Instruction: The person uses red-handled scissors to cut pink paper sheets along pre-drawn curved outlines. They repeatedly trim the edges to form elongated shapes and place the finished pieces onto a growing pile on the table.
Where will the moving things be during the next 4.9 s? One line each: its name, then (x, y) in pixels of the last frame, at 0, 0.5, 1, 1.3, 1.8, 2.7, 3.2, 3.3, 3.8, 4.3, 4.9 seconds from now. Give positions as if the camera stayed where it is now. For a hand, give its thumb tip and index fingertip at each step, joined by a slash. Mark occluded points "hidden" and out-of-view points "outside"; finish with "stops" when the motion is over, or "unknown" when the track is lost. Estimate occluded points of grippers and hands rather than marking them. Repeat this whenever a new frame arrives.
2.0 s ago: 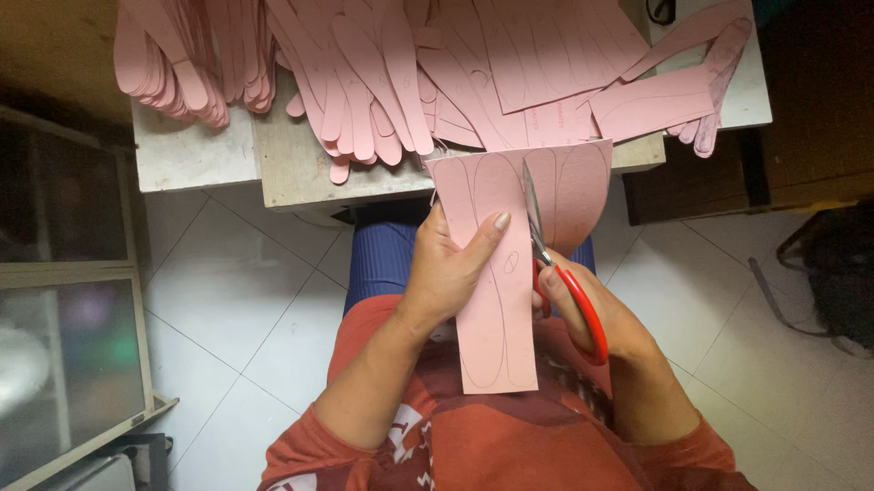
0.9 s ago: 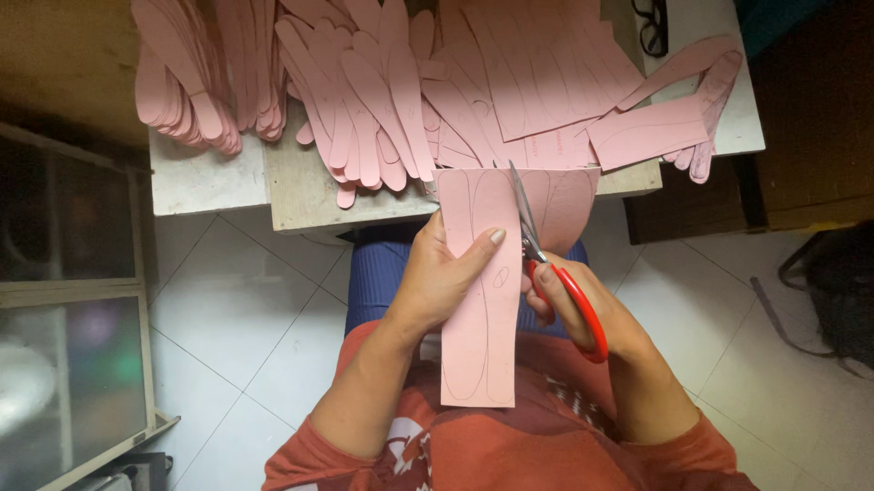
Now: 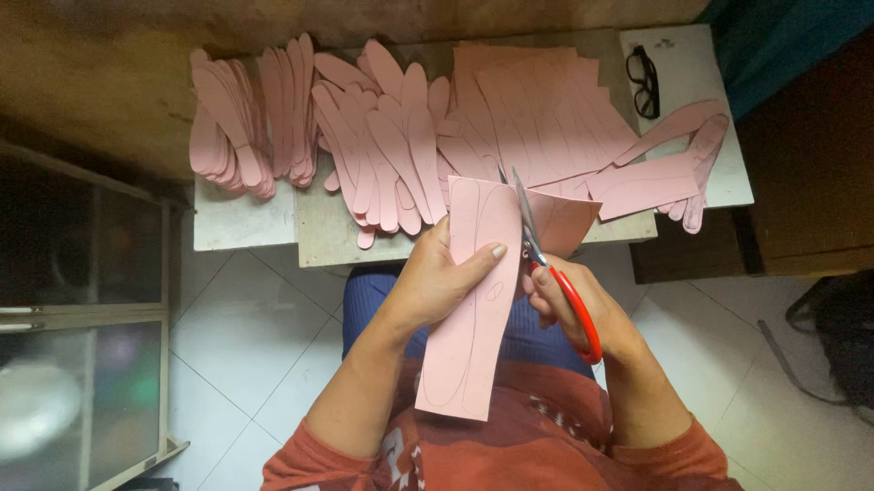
red-handled scissors: (541, 262) (537, 221) (537, 188) (538, 186) (547, 156) (572, 246) (574, 243) (573, 264) (563, 303) (563, 307) (547, 304)
pink paper piece with rounded insole shape: (471, 297) (457, 261) (446, 226) (442, 227) (437, 217) (475, 333) (420, 283) (399, 277) (407, 281) (406, 270) (409, 167)
pink paper sheet with drawn outlines: (561, 221) (556, 189) (553, 166) (552, 171) (524, 169) (524, 169) (524, 169) (524, 169) (524, 169) (524, 169) hidden
left hand: (498, 250)/(495, 225) (496, 215)/(494, 187) (486, 186)/(488, 167) (487, 192)/(488, 173) (473, 178)/(474, 160) (466, 266)/(482, 258) (507, 280)/(516, 250) (477, 262)/(490, 235) (485, 277)/(515, 260) (485, 267)/(511, 247) (483, 237)/(475, 222)
right hand: (536, 267)/(533, 295) (533, 224)/(522, 248) (536, 196)/(532, 228) (532, 195)/(532, 222) (547, 165)/(551, 199) (538, 271)/(528, 260) (541, 263)/(531, 268) (566, 280)/(527, 269) (569, 343)/(522, 306) (568, 332)/(535, 329) (539, 322)/(531, 331)

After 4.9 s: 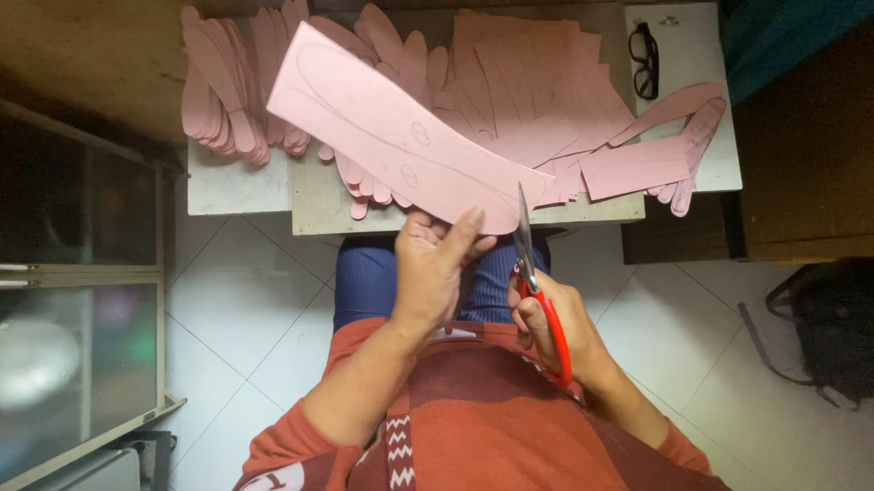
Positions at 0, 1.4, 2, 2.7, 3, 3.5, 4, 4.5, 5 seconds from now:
pink paper piece with rounded insole shape: (403, 140) (431, 128) (442, 127) (475, 125) (471, 127) (461, 140) (487, 152) (493, 146) (529, 168)
left hand: (473, 213)/(466, 198) (497, 231)/(495, 208) (487, 228)/(489, 208) (499, 227)/(485, 194) (499, 226)/(486, 192) (479, 207)/(473, 180) (494, 227)/(483, 191) (471, 202)/(456, 167) (487, 229)/(479, 193)
right hand: (521, 296)/(515, 305) (542, 309)/(533, 310) (538, 300)/(544, 323) (535, 293)/(523, 310) (538, 296)/(539, 322) (530, 297)/(538, 325) (534, 298)/(542, 327) (538, 295)/(542, 320) (549, 301)/(520, 308)

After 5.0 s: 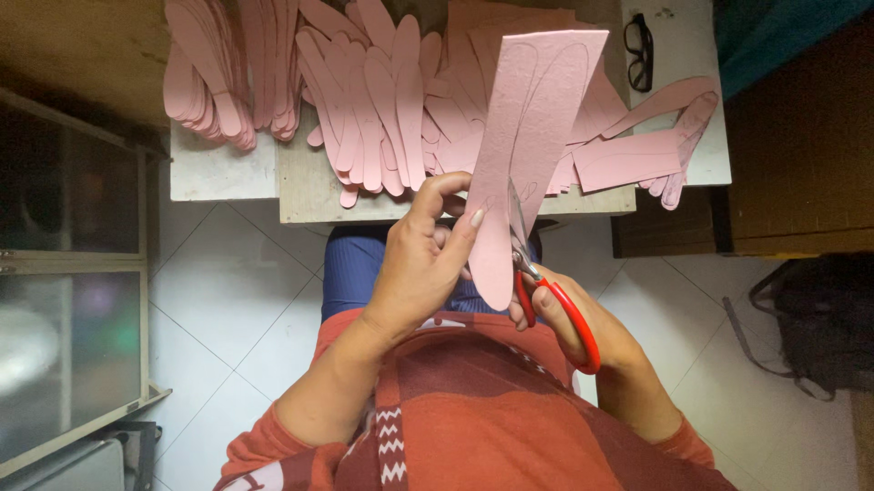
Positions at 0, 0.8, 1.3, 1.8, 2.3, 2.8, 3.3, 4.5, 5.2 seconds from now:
red-handled scissors: (535, 274) (533, 274) (532, 276) (537, 277) (540, 275) (536, 268) (520, 213) (538, 265) (539, 270)
pink paper piece with rounded insole shape: (523, 157) (514, 167) (506, 174) (511, 208) (501, 210) (496, 221) (505, 233) (513, 265) (512, 268)
left hand: (479, 218)/(472, 182) (480, 222)/(473, 184) (471, 194)/(462, 156) (485, 218)/(476, 180) (486, 215)/(479, 174) (481, 188)/(467, 153) (491, 193)/(479, 162) (491, 181)/(482, 155) (493, 184)/(486, 158)
right hand: (540, 291)/(511, 299) (527, 288)/(511, 299) (526, 283)/(522, 313) (518, 288)/(496, 263) (504, 301)/(499, 279) (509, 303)/(507, 272) (513, 283)/(512, 267) (514, 295)/(524, 285) (511, 317)/(513, 283)

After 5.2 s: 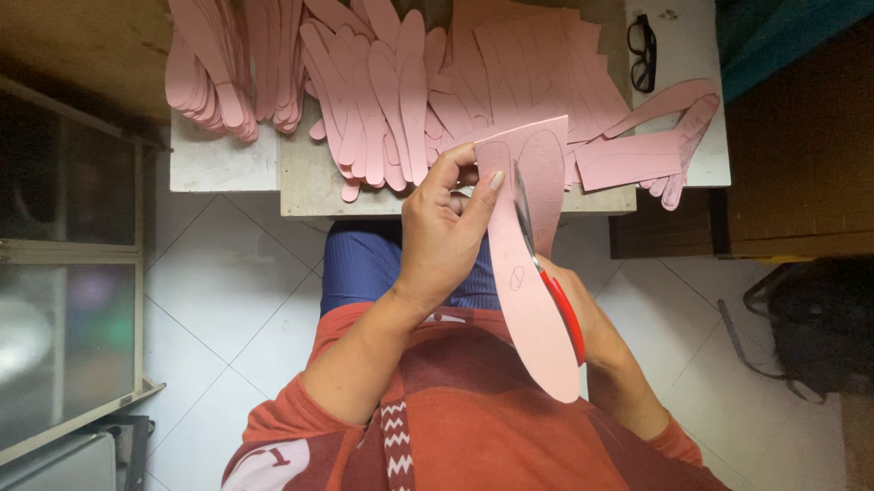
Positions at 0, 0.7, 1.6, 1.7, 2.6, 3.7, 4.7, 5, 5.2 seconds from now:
red-handled scissors: (541, 267) (544, 267) (521, 209) (520, 204) (537, 252) (534, 246) (499, 100) (500, 73) (507, 86)
pink paper piece with rounded insole shape: (515, 263) (518, 268) (519, 265) (519, 264) (524, 274) (491, 226) (468, 154) (471, 120) (466, 131)
narrow pink paper strip with outline: hidden hidden hidden hidden hidden hidden (516, 65) (508, 39) (503, 52)
left hand: (498, 179)/(491, 153) (494, 182)/(488, 159) (496, 180)/(487, 157) (496, 177)/(487, 154) (496, 178)/(492, 172) (468, 125)/(462, 132) (482, 42)/(476, 52) (489, 4)/(485, 19) (484, 26)/(484, 37)
right hand: (512, 313)/(514, 280) (499, 187)/(482, 165) (511, 178)/(490, 160) (511, 178)/(491, 160) (518, 186)/(492, 169) (534, 261)/(503, 265) (498, 101)/(482, 157) (496, 67)/(478, 116) (504, 87)/(489, 132)

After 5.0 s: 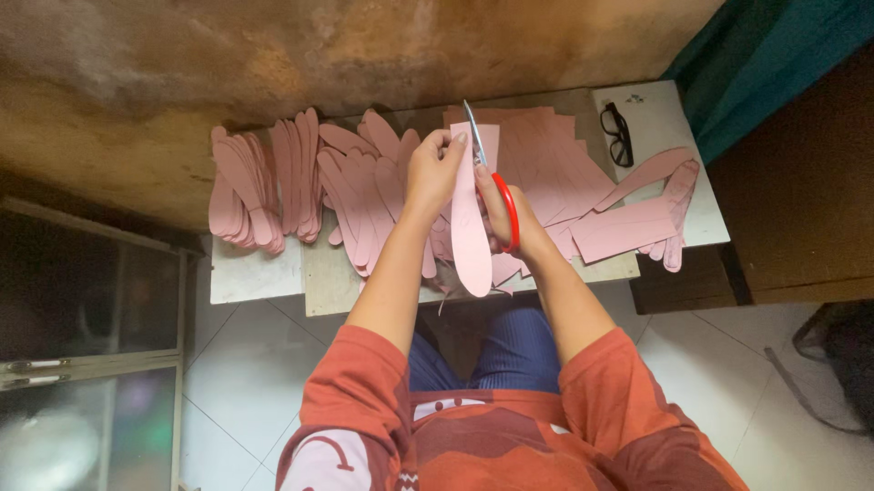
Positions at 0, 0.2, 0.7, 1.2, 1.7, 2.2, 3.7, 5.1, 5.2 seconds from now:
red-handled scissors: (488, 172) (497, 180) (508, 294) (505, 315) (508, 322) (513, 327) (523, 317) stops
pink paper piece with rounded insole shape: (467, 214) (465, 223) (462, 348) (457, 376) (457, 379) (434, 381) (400, 312) (389, 240) (389, 234)
narrow pink paper strip with outline: (489, 147) (485, 161) (474, 206) stops
left hand: (469, 124)/(469, 133) (468, 140)/(470, 146) (484, 253)/(478, 251) (482, 276)/(479, 275) (483, 280)/(483, 277) (484, 283)/(488, 275) (487, 283)/(489, 260) (487, 281)/(467, 246) (486, 280)/(465, 242)
right hand: (484, 169)/(474, 208) (493, 182)/(487, 219) (504, 321)/(487, 305) (499, 350)/(482, 319) (513, 359)/(477, 327) (525, 361)/(500, 347) (536, 346)/(496, 332) (525, 346)/(502, 341) (527, 348)/(508, 346)

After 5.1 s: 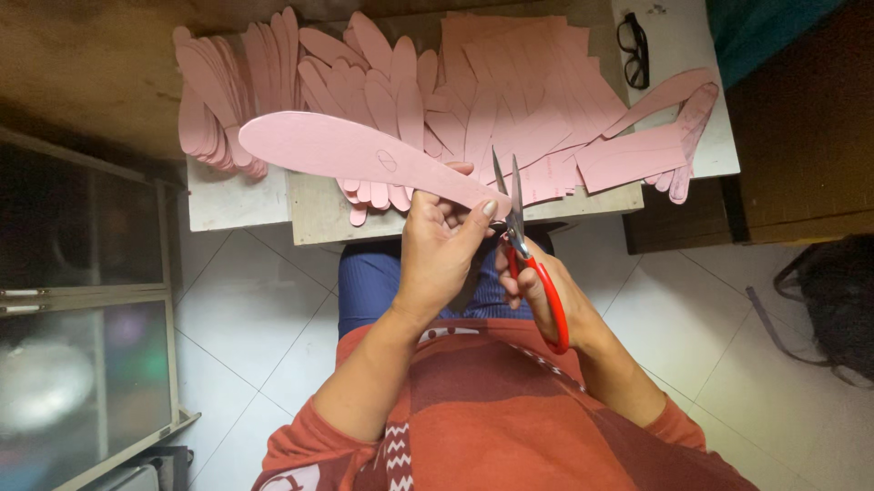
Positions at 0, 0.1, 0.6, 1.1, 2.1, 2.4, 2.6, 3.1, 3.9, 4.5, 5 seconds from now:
red-handled scissors: (520, 248) (520, 248) (513, 256) (511, 253) (517, 267) (550, 234) (566, 236) (532, 262) (521, 275) (522, 268) (537, 255)
pink paper piece with rounded insole shape: (382, 160) (382, 153) (390, 125) (405, 119) hidden hidden hidden hidden hidden hidden hidden
narrow pink paper strip with outline: (481, 119) (481, 119) (481, 119) (481, 119) (481, 119) (516, 151) (518, 176) (468, 271) (489, 282) (477, 273) (494, 289)
left hand: (488, 206)/(467, 169) (487, 205)/(465, 164) (474, 209)/(453, 158) (468, 211)/(456, 163) (481, 182)/(455, 139) (522, 200)/(514, 184) (520, 227)/(516, 211) (460, 215)/(452, 174) (480, 231)/(469, 192) (470, 208)/(463, 173) (502, 220)/(499, 183)
right hand: (528, 272)/(500, 270) (530, 273)/(507, 275) (513, 276)/(512, 290) (505, 273)/(519, 289) (509, 281)/(517, 300) (518, 252)/(535, 252) (523, 255)/(541, 251) (523, 280)/(504, 276) (512, 290)/(498, 291) (517, 283)/(517, 305) (527, 272)/(507, 225)

